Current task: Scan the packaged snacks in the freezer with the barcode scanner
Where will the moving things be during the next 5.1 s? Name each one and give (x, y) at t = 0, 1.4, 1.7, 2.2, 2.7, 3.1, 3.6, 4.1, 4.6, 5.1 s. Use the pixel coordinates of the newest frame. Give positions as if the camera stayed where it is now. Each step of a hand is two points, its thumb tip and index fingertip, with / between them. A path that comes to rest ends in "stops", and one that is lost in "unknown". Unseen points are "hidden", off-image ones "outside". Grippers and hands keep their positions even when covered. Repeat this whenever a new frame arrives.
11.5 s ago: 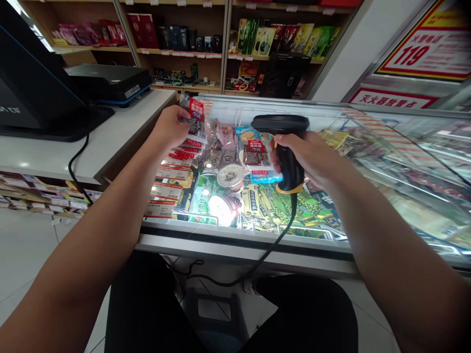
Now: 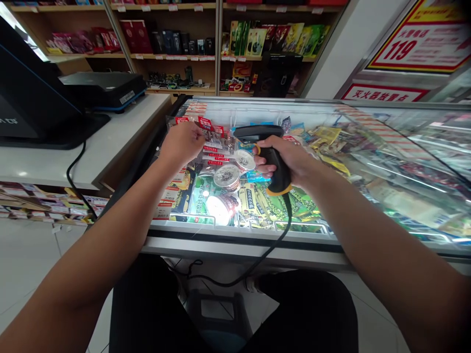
black and yellow barcode scanner: (269, 152) hidden (302, 142) (291, 131) (277, 151) (279, 151) (297, 138) (309, 148) (301, 128) (288, 133)
clear jerky packet with red label: hidden hidden (278, 155) (243, 130) (221, 115) (218, 114) (212, 120) (216, 136) (214, 135) hidden
clear jerky packet with red label: hidden hidden hidden hidden hidden hidden hidden (287, 152) (262, 139) (232, 121)
left hand: (199, 139)/(203, 139) (262, 201)/(267, 178) (265, 201)/(266, 175) (231, 145)/(238, 134) (212, 129)/(216, 120) (209, 128)/(213, 119) (203, 132)/(207, 114) (219, 139)/(218, 131) (248, 152)/(241, 149) (224, 131)/(221, 141)

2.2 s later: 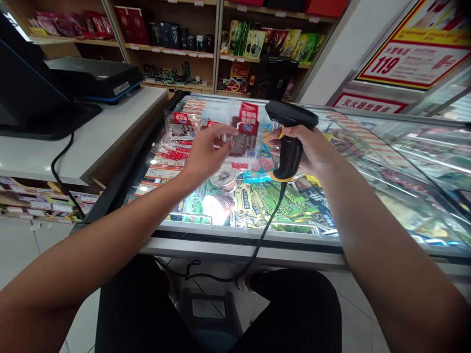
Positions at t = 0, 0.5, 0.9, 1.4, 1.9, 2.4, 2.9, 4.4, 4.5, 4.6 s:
black and yellow barcode scanner: (291, 134) (277, 153) (279, 153) (296, 141) (305, 152) (301, 131) (289, 136) (261, 146) stops
clear jerky packet with red label: (245, 130) (223, 113) (220, 113) (213, 118) (216, 135) (214, 133) hidden hidden hidden hidden
clear jerky packet with red label: hidden hidden hidden hidden (284, 154) (262, 140) (234, 120) (211, 130) stops
left hand: (232, 144)/(239, 134) (212, 127)/(218, 119) (210, 126)/(214, 117) (203, 130)/(208, 111) (219, 138)/(218, 130) (249, 153)/(241, 149) (225, 130)/(222, 140) (202, 122)/(198, 113) (203, 126)/(201, 119) (202, 131)/(204, 130)
right hand: (280, 135)/(279, 132) (263, 150)/(269, 154) (264, 149)/(270, 154) (282, 139)/(284, 141) (291, 148)/(294, 150) (293, 123)/(282, 120) (279, 123)/(275, 128) (256, 161)/(262, 158) stops

